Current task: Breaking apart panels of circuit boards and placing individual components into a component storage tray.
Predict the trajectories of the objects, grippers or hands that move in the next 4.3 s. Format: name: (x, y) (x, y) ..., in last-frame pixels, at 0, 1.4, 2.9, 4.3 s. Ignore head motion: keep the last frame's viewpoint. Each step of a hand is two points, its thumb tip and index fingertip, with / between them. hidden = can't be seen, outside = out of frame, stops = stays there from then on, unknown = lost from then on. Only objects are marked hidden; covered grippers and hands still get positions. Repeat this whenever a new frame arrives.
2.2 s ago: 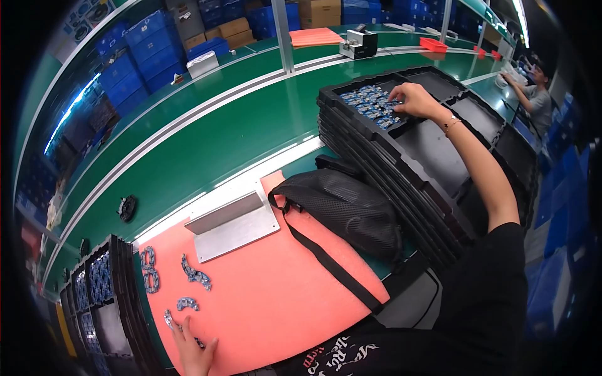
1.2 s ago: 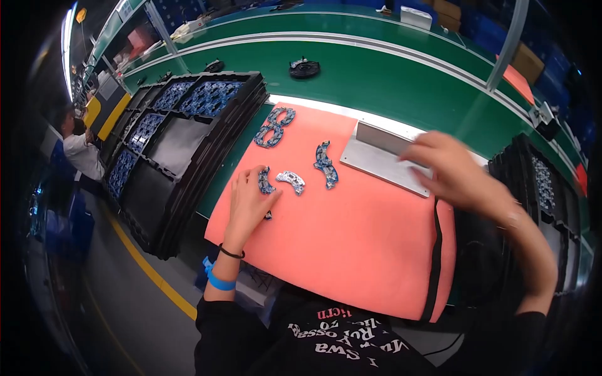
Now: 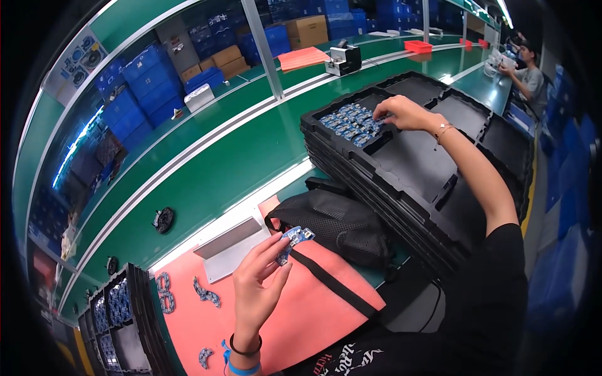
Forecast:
curved blue circuit board: (295, 239) (404, 110) hidden hidden
curved blue circuit board: (204, 356) (210, 352) (395, 85) (396, 113)
left hand: (290, 265)/(286, 239) (225, 349)/(198, 334) (212, 294)/(198, 287) (201, 290)/(202, 289)
right hand: (387, 120)/(377, 116) (406, 102)/(403, 102) (406, 80)/(396, 76) (398, 104)/(394, 102)

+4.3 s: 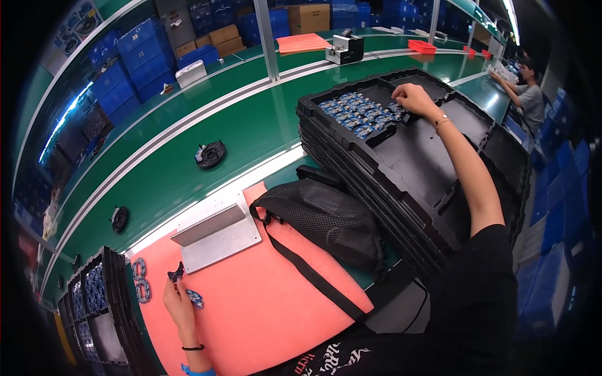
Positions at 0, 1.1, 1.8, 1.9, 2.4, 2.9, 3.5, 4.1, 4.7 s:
curved blue circuit board: (176, 274) (167, 269) (268, 181) (288, 165) (248, 155) (253, 156) (282, 158) (364, 72) (392, 104)
curved blue circuit board: (195, 298) (188, 295) (280, 244) (298, 227) (258, 209) (261, 212) (284, 213) (278, 214) (270, 211)
left hand: (177, 282)/(178, 280) (170, 277)/(178, 275) (269, 199)/(276, 200) (287, 183)/(292, 185) (245, 167)/(257, 169) (250, 167)/(261, 174) (277, 171)/(285, 176) (271, 172)/(285, 174) (266, 170)/(283, 178)
right hand: (398, 100)/(395, 97) (410, 102)/(390, 101) (407, 102)/(392, 101) (407, 94)/(392, 89) (413, 108)/(398, 107) (410, 108)/(389, 104) (347, 100)/(337, 96) (368, 72)/(363, 68) (397, 100)/(389, 99)

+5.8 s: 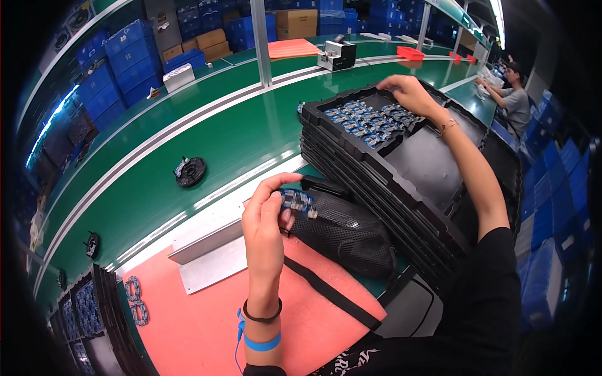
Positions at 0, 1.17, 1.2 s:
curved blue circuit board: (297, 201) (339, 70) (354, 66)
left hand: (278, 187)/(300, 180) (244, 185)/(232, 166) (240, 184)/(231, 164)
right hand: (396, 91)/(380, 86) (351, 72)/(344, 65) (366, 59)/(361, 52)

